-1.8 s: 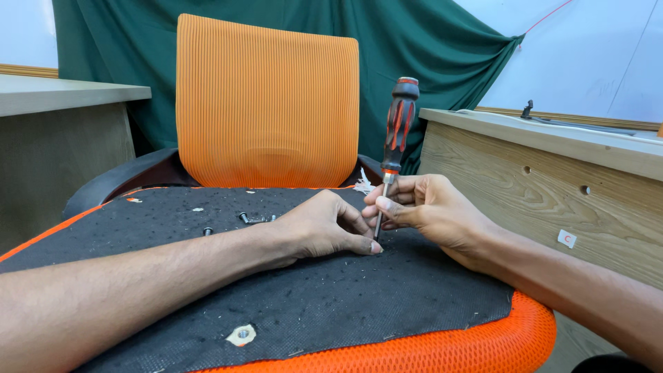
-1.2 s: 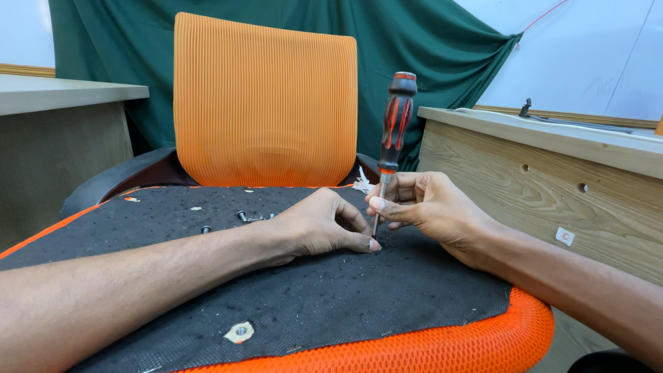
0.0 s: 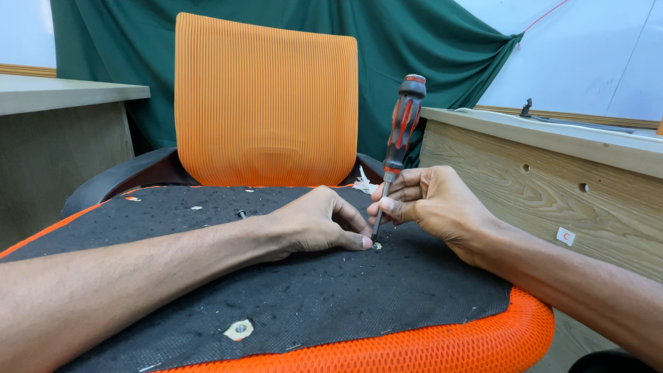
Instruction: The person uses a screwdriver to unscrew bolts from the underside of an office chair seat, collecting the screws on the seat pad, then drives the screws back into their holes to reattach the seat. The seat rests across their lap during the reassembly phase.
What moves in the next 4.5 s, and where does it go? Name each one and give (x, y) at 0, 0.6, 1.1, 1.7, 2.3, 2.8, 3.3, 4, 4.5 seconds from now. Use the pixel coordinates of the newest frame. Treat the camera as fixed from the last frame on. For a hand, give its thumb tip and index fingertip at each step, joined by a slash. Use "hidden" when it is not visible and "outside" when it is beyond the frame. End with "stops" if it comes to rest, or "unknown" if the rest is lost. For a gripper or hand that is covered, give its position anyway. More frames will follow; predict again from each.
red and black screwdriver: (397, 151) (392, 150) (399, 145) (400, 147) (400, 148) (405, 150) (385, 165) (345, 257) (359, 234)
dark metal bolt: (374, 239) (374, 235) (375, 233) (375, 235) (378, 237) (376, 237) (316, 222) stops
left hand: (369, 249)/(371, 244) (376, 236)/(371, 237) (378, 236)/(378, 231) (379, 236)/(378, 235) (382, 239)/(375, 245) (378, 239)/(378, 237) (271, 202)/(268, 196) (263, 225)/(271, 211) (216, 168)/(228, 184)
right hand: (381, 203)/(377, 198) (392, 164)/(376, 150) (393, 159)/(390, 152) (393, 166)/(380, 142) (391, 157)/(374, 146) (389, 151)/(387, 146) (360, 190)/(366, 176) (358, 264)/(327, 243) (339, 255)/(336, 232)

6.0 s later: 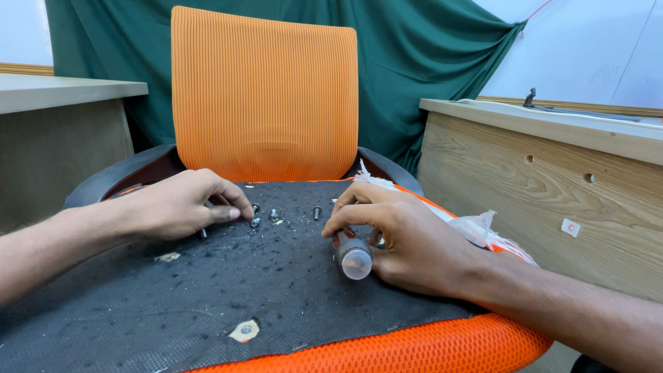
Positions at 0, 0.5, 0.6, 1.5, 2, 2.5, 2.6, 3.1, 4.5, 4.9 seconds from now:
red and black screwdriver: (351, 252) (352, 251) (352, 252) (350, 252) (344, 251) (331, 234) (329, 231) (353, 177) (369, 161) (370, 160)
orange chair seat with black underside: (294, 275) (294, 275) (294, 275) (284, 275) (264, 279) (266, 261) (265, 258) (265, 245) stops
dark metal bolt: (255, 222) (236, 221) (232, 221) (191, 219) (203, 217) (213, 215) (216, 215) (227, 213) (259, 245) (262, 252)
left hand: (246, 217)/(254, 217) (265, 226)/(266, 217) (261, 224)/(266, 215) (202, 203)/(195, 216) (198, 218)/(189, 216) (189, 207)/(185, 208) (189, 201)/(184, 202) (230, 203)/(226, 208) (266, 254)/(272, 237) (269, 252)/(277, 234)
right hand: (358, 255)/(329, 237) (364, 255)/(331, 237) (363, 255)/(330, 237) (370, 266)/(354, 238) (365, 261)/(348, 234) (345, 244)/(336, 225) (342, 240)/(333, 222) (334, 192)/(346, 187) (341, 174)/(341, 185) (342, 174)/(342, 186)

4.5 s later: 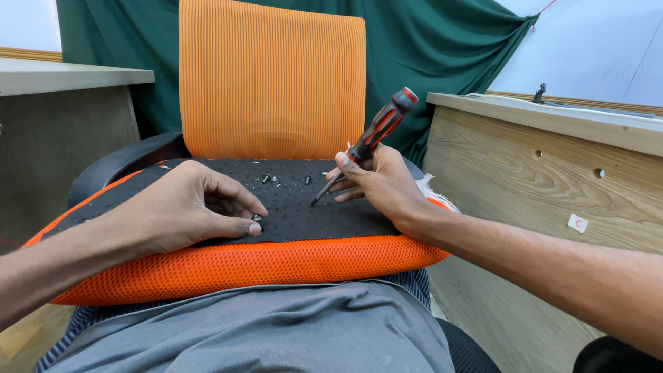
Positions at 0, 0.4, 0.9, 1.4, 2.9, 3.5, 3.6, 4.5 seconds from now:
red and black screwdriver: (368, 142) (369, 141) (377, 139) (364, 136) (319, 131) (275, 111) (269, 108) (264, 109)
left hand: (262, 228)/(269, 213) (266, 226)/(274, 210) (264, 220)/(274, 200) (247, 215)/(270, 191) (256, 223)/(260, 210) stops
right hand: (340, 154)/(340, 167) (340, 154)/(340, 167) (348, 149)/(355, 156) (328, 170)/(336, 170) (272, 169)/(284, 171) (259, 169)/(259, 158) (255, 171)/(257, 164) (249, 169)/(253, 170)

